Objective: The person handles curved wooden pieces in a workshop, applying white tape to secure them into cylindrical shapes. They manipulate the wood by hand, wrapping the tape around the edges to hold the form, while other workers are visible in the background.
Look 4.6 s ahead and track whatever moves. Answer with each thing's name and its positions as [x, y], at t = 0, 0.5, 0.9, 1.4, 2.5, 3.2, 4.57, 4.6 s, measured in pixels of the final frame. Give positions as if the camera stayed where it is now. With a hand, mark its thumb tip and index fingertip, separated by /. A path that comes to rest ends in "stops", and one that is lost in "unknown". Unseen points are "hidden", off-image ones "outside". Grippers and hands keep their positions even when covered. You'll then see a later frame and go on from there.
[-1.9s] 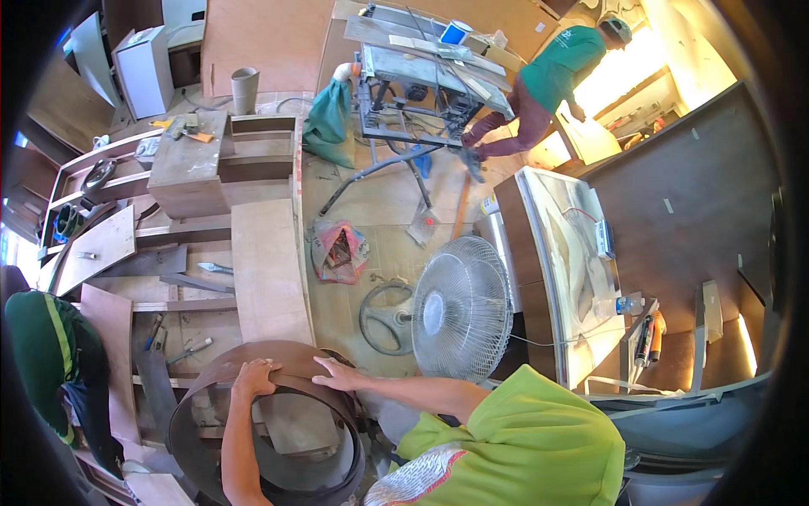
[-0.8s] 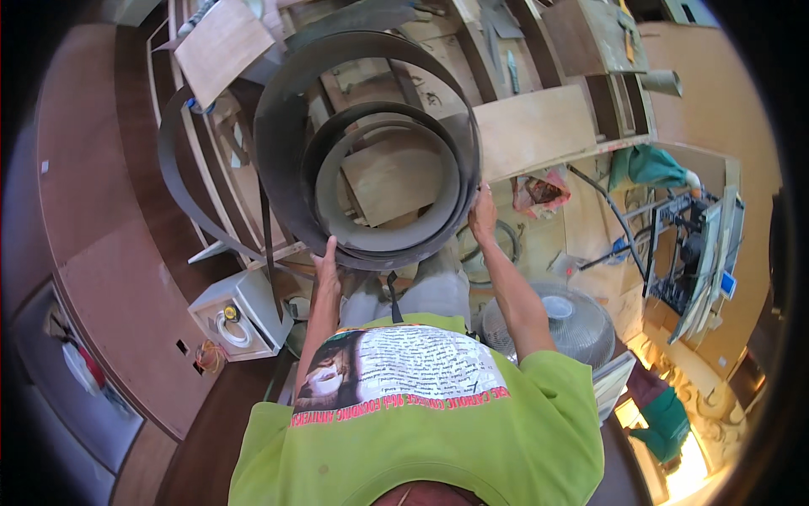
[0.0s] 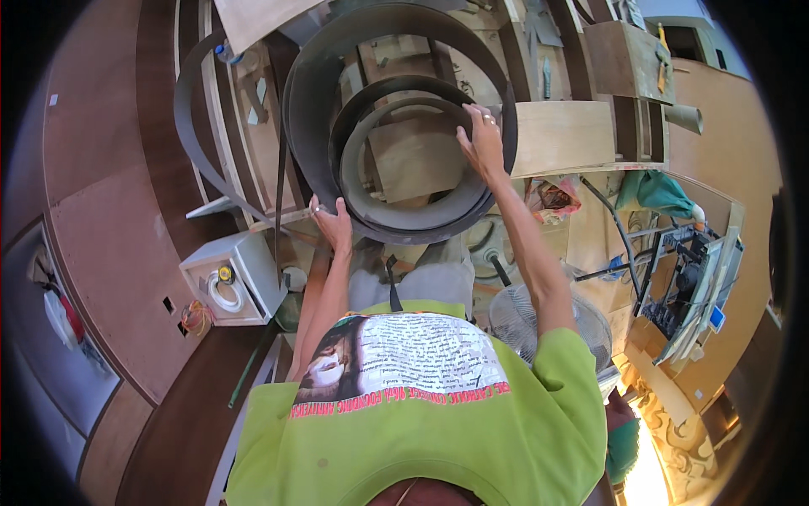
wide brown laminate roll: [412, 158] [414, 157] [413, 155] [421, 151] [434, 149] [443, 145] [433, 155] [432, 156]
left hand: [339, 199]/[313, 196] [329, 195]/[310, 186] [347, 164]/[333, 156] [344, 158]/[335, 151] [366, 130]/[361, 129] [361, 150]/[367, 149] [372, 168]/[366, 152] [372, 169]/[365, 153]
right hand: [463, 125]/[471, 104] [467, 110]/[466, 103] [472, 109]/[482, 96] [431, 200]/[421, 178] [402, 216]/[399, 208] [385, 139]/[377, 141] [425, 105]/[421, 95] [426, 106]/[422, 98]

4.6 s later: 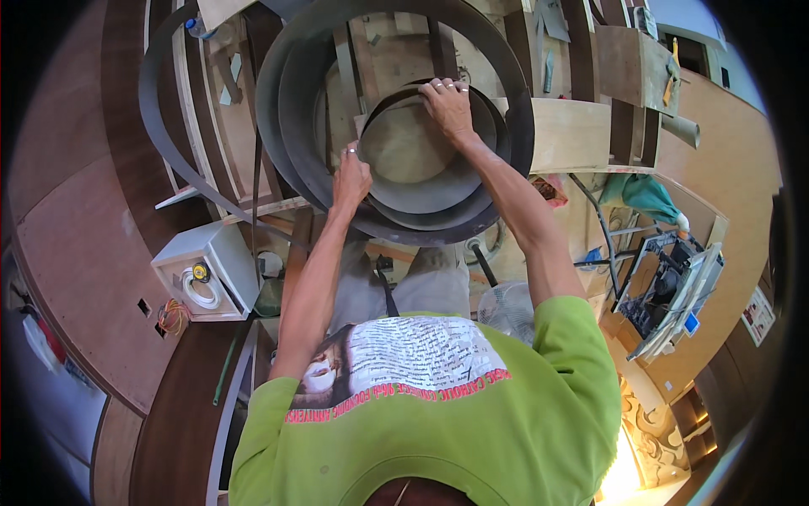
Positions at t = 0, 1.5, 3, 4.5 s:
wide brown laminate roll: [427, 151] [438, 155] [443, 123] [437, 339]
left hand: [361, 163]/[354, 144] [373, 147]/[359, 138] [329, 171]/[336, 154] [330, 282]/[376, 295]
right hand: [426, 97]/[423, 87] [456, 91]/[467, 83] [570, 207]/[552, 177] [515, 379]/[531, 343]

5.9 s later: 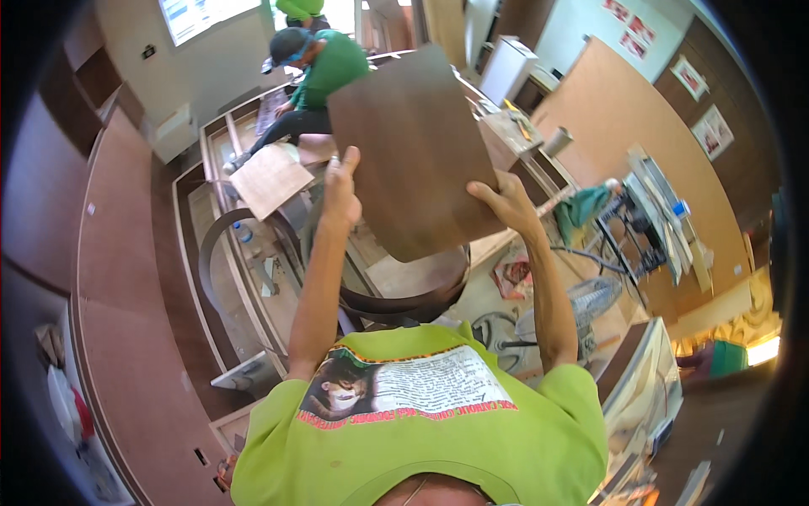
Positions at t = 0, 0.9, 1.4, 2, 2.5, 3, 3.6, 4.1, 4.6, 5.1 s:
wide brown laminate roll: [415, 152] [479, 185] [488, 203] [502, 198] [476, 218] [435, 209] [453, 210] [470, 194] [475, 214] [458, 233]
left hand: [355, 147]/[363, 140] [425, 182]/[427, 165] [420, 218]/[430, 199] [399, 185]/[415, 176] [424, 177]/[424, 169] [324, 194]/[338, 185] [364, 193]/[381, 188] [441, 160]/[442, 161] [454, 196]/[453, 195] [426, 239]/[438, 244]
right hand: [472, 187]/[473, 184] [548, 184]/[528, 170] [532, 239]/[534, 222] [489, 242]/[505, 233] [542, 267]/[544, 260] [499, 222]/[500, 215] [518, 218]/[521, 229] [524, 232]/[501, 225] [493, 216]/[514, 193] [463, 259]/[475, 251]

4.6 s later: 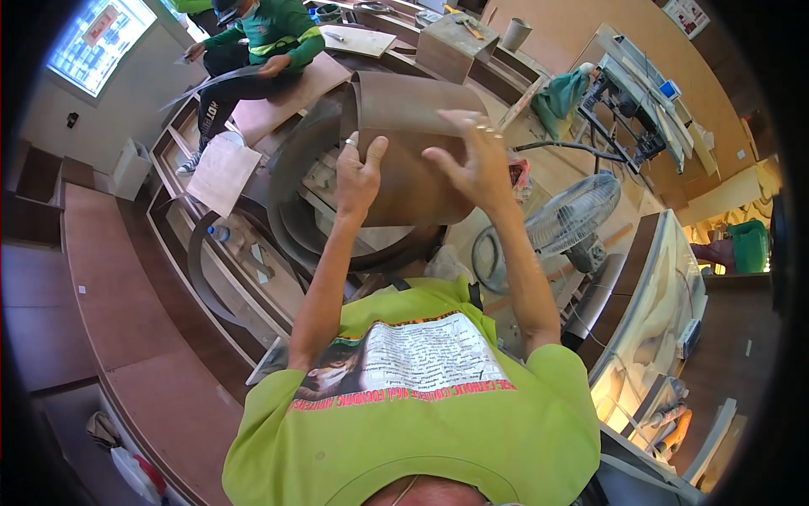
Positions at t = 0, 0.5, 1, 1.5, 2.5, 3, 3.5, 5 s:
wide brown laminate roll: [415, 149] [398, 180] [360, 178] [348, 160] [428, 148] [429, 147] [429, 159] [416, 186]
left hand: [382, 138]/[383, 135] [363, 199]/[382, 197] [339, 152]/[338, 150] [321, 120]/[326, 112] [443, 120]/[435, 113] [425, 147]/[426, 152] [439, 190]/[430, 154] [350, 210]/[357, 193]
right hand: [433, 148]/[450, 113] [411, 209]/[423, 195] [417, 268]/[423, 262] [464, 300]/[481, 295] [513, 98]/[525, 83] [507, 88]/[514, 77] [469, 94]/[477, 86] [445, 209]/[450, 189]

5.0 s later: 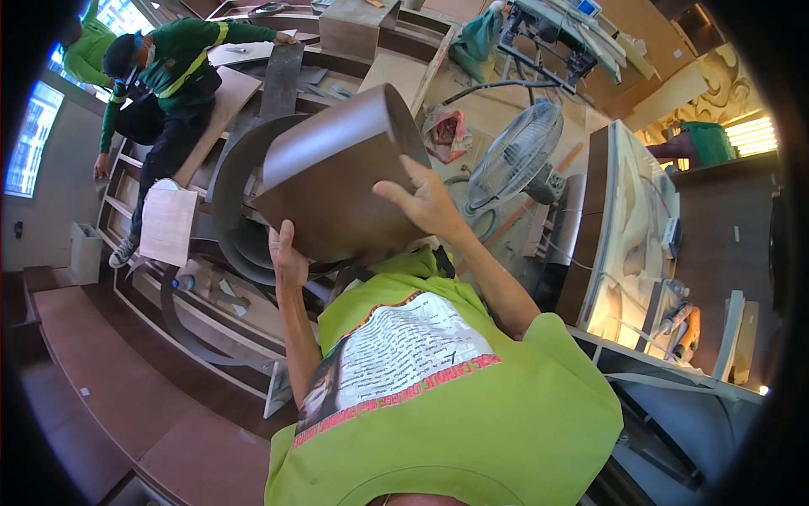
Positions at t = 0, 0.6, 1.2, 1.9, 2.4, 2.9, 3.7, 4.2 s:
wide brown laminate roll: [344, 175] [341, 169] [332, 158] [330, 134] [313, 138] [315, 130] [347, 62] [495, 30]
long white tape strip: hidden hidden hidden [701, 389] [701, 389] [703, 390] hidden [599, 223]
left hand: [288, 221]/[290, 201] [240, 220]/[252, 197] [236, 198]/[239, 184] [262, 138]/[261, 134] [272, 129]/[263, 124] [242, 138]/[235, 130] [258, 78]/[257, 73] [414, 12]/[419, 3]
right hand: [379, 189]/[379, 166] [343, 188]/[344, 160] [438, 137]/[437, 132] [706, 347]/[708, 341] [725, 408]/[728, 417] [737, 403]/[737, 404] unknown

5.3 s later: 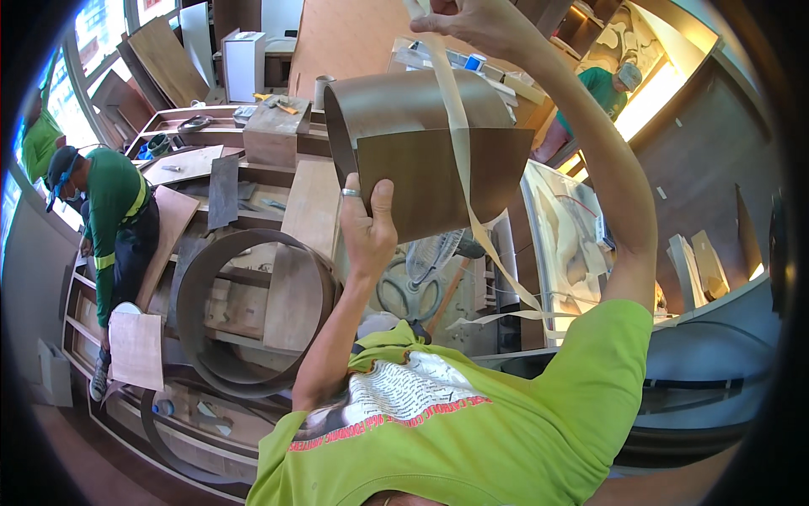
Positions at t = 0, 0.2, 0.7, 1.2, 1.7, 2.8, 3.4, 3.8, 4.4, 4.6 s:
wide brown laminate roll: [427, 152] [421, 154] [418, 177] [404, 169] [382, 164] [359, 150] [352, 206] [357, 225] [312, 211] [295, 213]
long white tape strip: [463, 171] [457, 175] [450, 193] [429, 194] [421, 177] [381, 170] [370, 222] [376, 244] [346, 231] [354, 225]
left hand: [385, 181]/[384, 175] [375, 187]/[375, 179] [370, 218]/[365, 206] [353, 200]/[352, 184] [354, 204]/[352, 198] [315, 181]/[315, 172] [313, 258]/[310, 241] [326, 243]/[323, 232] [292, 234]/[285, 224] [288, 232]/[280, 225]
right hand: [420, 21]/outside [406, 44]/[409, 29] [395, 93]/[400, 79] [447, 86]/[447, 60] [423, 130]/[408, 121] [432, 177]/[435, 170] [401, 176]/[397, 170] [404, 199]/[396, 192] [387, 252]/[384, 262] [397, 244]/[399, 252]

